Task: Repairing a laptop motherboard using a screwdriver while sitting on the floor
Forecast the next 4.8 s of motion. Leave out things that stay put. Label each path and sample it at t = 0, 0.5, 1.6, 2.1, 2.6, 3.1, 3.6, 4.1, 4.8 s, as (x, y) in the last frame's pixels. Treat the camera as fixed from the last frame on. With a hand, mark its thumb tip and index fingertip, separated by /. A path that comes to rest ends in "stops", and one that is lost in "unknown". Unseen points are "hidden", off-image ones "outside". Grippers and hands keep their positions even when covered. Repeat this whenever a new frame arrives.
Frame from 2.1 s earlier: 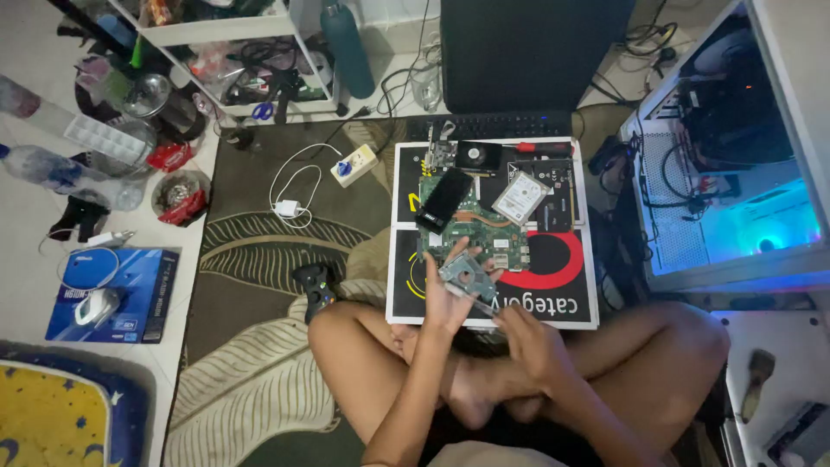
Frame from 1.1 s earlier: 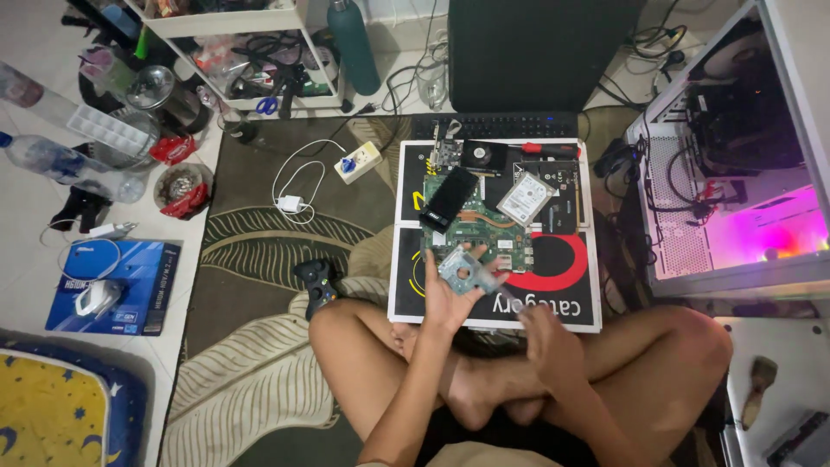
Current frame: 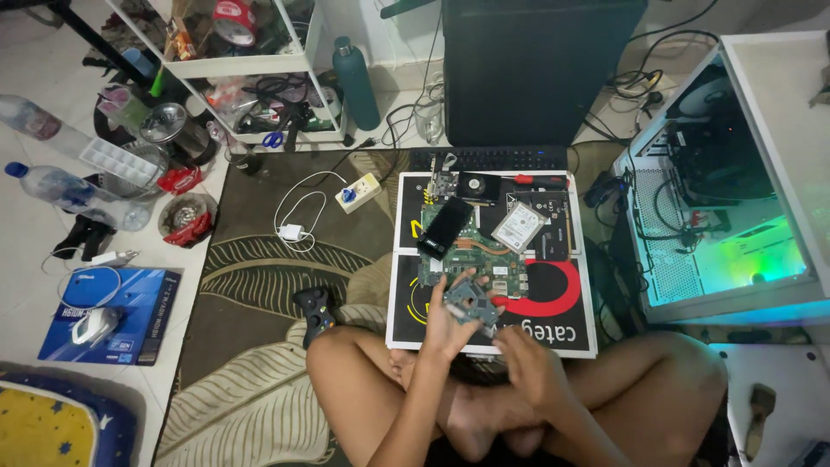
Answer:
small blue-green circuit board: (471, 302) (471, 305) (473, 306) (477, 304) (493, 303) (500, 307) (478, 298) (483, 298) (485, 295)
red and white toothbrush: (484, 327) (488, 319) (495, 315) (525, 285) (526, 284) (538, 277) (511, 298) (509, 297) (536, 278)
left hand: (446, 275)/(473, 272) (426, 273)/(478, 271) (422, 275)/(483, 269) (453, 276)/(483, 264) (474, 282)/(491, 273) (497, 321)/(493, 295) (488, 311)/(474, 274) (489, 313)/(481, 288) (492, 312)/(481, 284)
right hand: (498, 345)/(498, 346) (507, 340)/(503, 340) (508, 335)/(508, 334) (534, 306)/(529, 315) (520, 306)/(514, 303) (528, 296)/(525, 296) (517, 302)/(518, 293) (511, 299)/(515, 299) (542, 280)/(544, 282)

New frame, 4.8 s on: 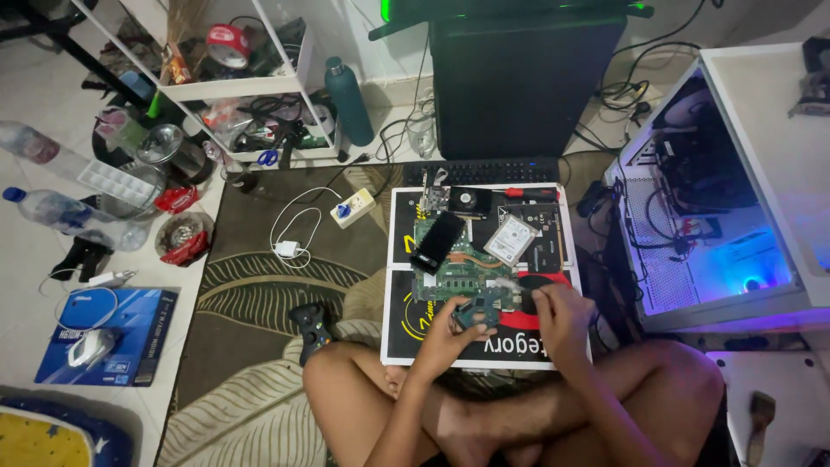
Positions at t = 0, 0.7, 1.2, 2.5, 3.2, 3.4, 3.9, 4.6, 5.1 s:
red and white toothbrush: (529, 292) (517, 305) (520, 300) (500, 314) (500, 315) (497, 316) (499, 311) (495, 314) (502, 308)
right hand: (535, 294)/(537, 296) (521, 301)/(521, 305) (526, 295)/(528, 301) (499, 317)/(509, 317) (499, 316)/(508, 314) (498, 317)/(504, 315) (505, 314)/(504, 313) stops

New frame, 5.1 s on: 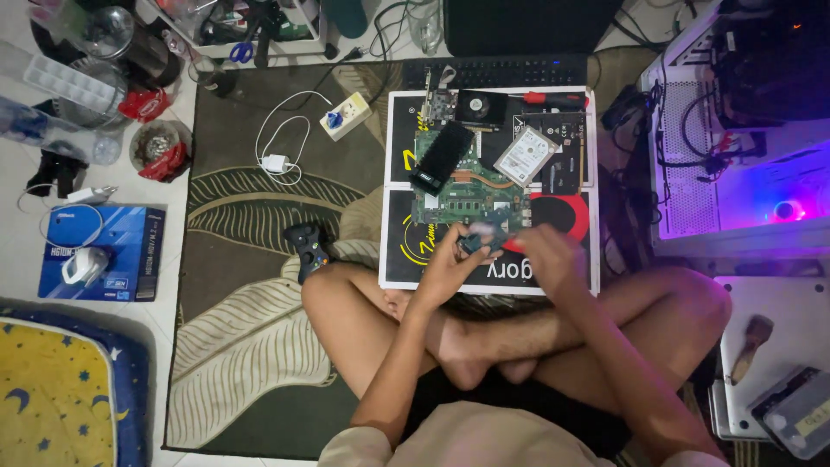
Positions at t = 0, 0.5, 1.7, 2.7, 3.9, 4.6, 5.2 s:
small blue-green circuit board: (482, 236) (482, 236) (465, 237) (471, 224) (468, 221) (469, 222) (472, 227)
red and white toothbrush: (511, 233) (529, 223) (524, 219) (525, 223) (505, 238) (499, 238) (517, 215)
left hand: (489, 250)/(475, 238) (490, 249)/(478, 237) (477, 240)/(477, 232) (463, 230)/(465, 213) (457, 231)/(451, 223) (461, 232)/(455, 221) (481, 249)/(465, 214)
right hand: (514, 242)/(513, 243) (534, 225)/(531, 229) (522, 232)/(521, 226) (527, 226)/(528, 222) (516, 242)/(511, 238) (507, 241)/(511, 236) (525, 226)/(521, 217)

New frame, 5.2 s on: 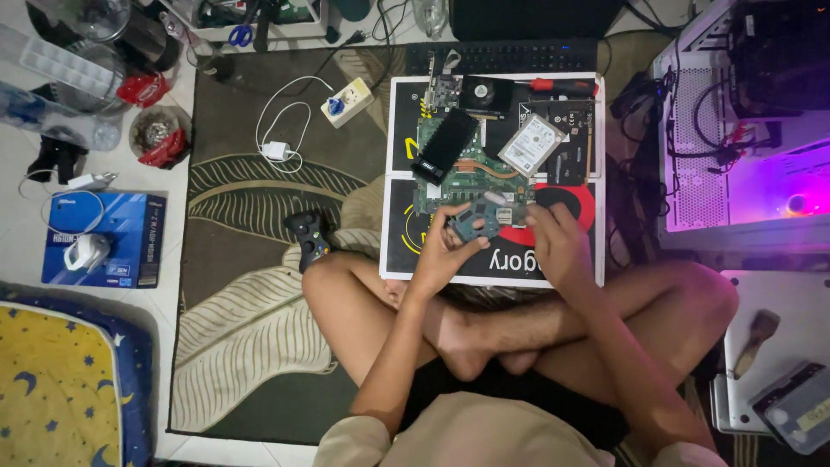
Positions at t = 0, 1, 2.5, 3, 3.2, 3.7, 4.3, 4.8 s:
red and white toothbrush: (521, 206) (525, 206) (524, 207) (523, 207) (523, 207) (522, 207) (490, 234) (495, 227)
left hand: (484, 241)/(468, 205) (482, 233)/(460, 205) (479, 232)/(458, 204) (476, 231)/(457, 204) (475, 231)/(456, 205) (475, 231)/(456, 205) (478, 241)/(454, 194) (478, 237)/(459, 191)
right hand: (529, 218)/(526, 209) (531, 217)/(528, 214) (532, 215)/(527, 214) (531, 216)/(527, 215) (531, 217)/(527, 215) (530, 217)/(525, 214) (504, 232)/(502, 228) (513, 239)/(504, 226)

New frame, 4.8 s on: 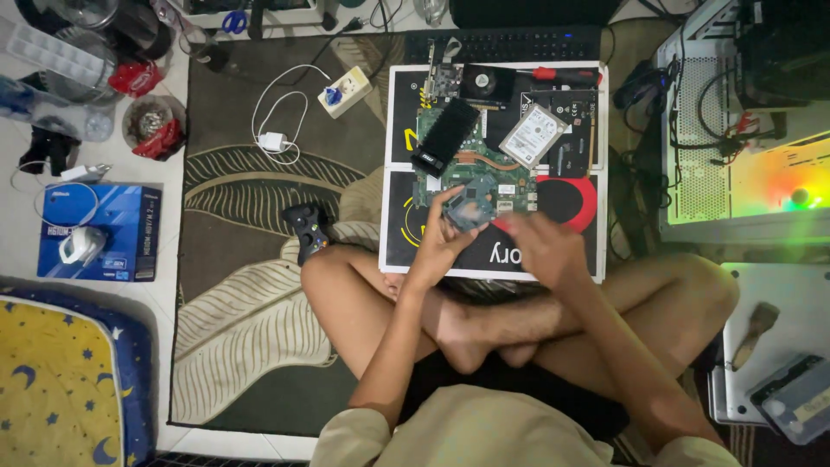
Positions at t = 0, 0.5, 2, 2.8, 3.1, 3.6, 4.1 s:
small blue-green circuit board: (469, 209) (472, 213) (466, 201) (475, 214) (477, 216) stops
red and white toothbrush: (497, 221) (514, 208) (494, 224) (518, 213) (514, 210) (511, 217) (497, 227)
left hand: (480, 230)/(461, 184) (484, 236)/(466, 196) (444, 203)/(452, 187) (487, 238)/(476, 192) (490, 240)/(476, 194) (485, 241)/(478, 199) (484, 245)/(470, 200)
right hand: (515, 233)/(506, 219) (522, 221)/(520, 213) (511, 234)/(505, 223) (529, 222)/(526, 214) (530, 219)/(530, 218) (524, 226)/(519, 219) (511, 233)/(510, 225)

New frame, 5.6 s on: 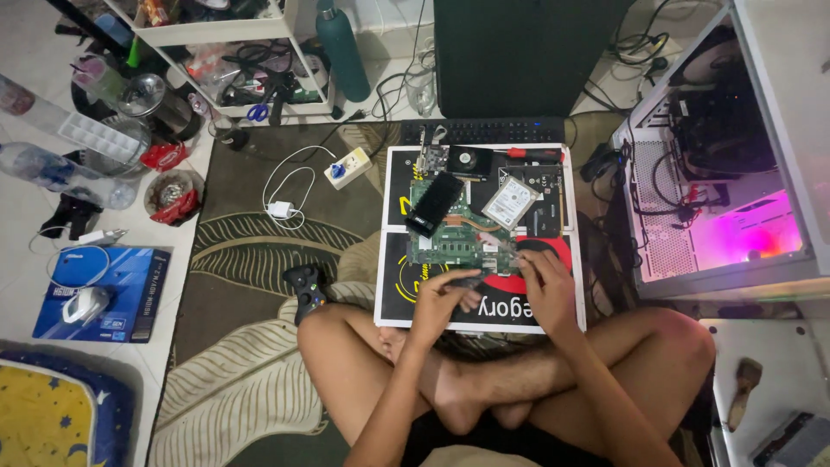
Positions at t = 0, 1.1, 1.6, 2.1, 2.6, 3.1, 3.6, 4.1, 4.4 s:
small blue-green circuit board: (463, 282) (482, 315) (459, 276) (470, 287) (471, 291) stops
red and white toothbrush: (511, 252) (518, 249) (524, 257) (511, 273) (515, 267) (520, 262) (526, 271) (522, 280) (510, 286)
left hand: (467, 289)/(479, 270) (488, 311)/(479, 286) (465, 270)/(462, 266) (484, 291)/(478, 277) (487, 296)/(479, 287) (486, 297)/(480, 289) (480, 295)/(473, 286) stops
right hand: (521, 260)/(519, 256) (529, 257)/(525, 254) (530, 261)/(525, 258) (510, 269)/(520, 277) (517, 260)/(526, 273) (523, 258)/(533, 264) (530, 257)/(535, 269) (522, 267)/(527, 280) (503, 281)/(516, 283)

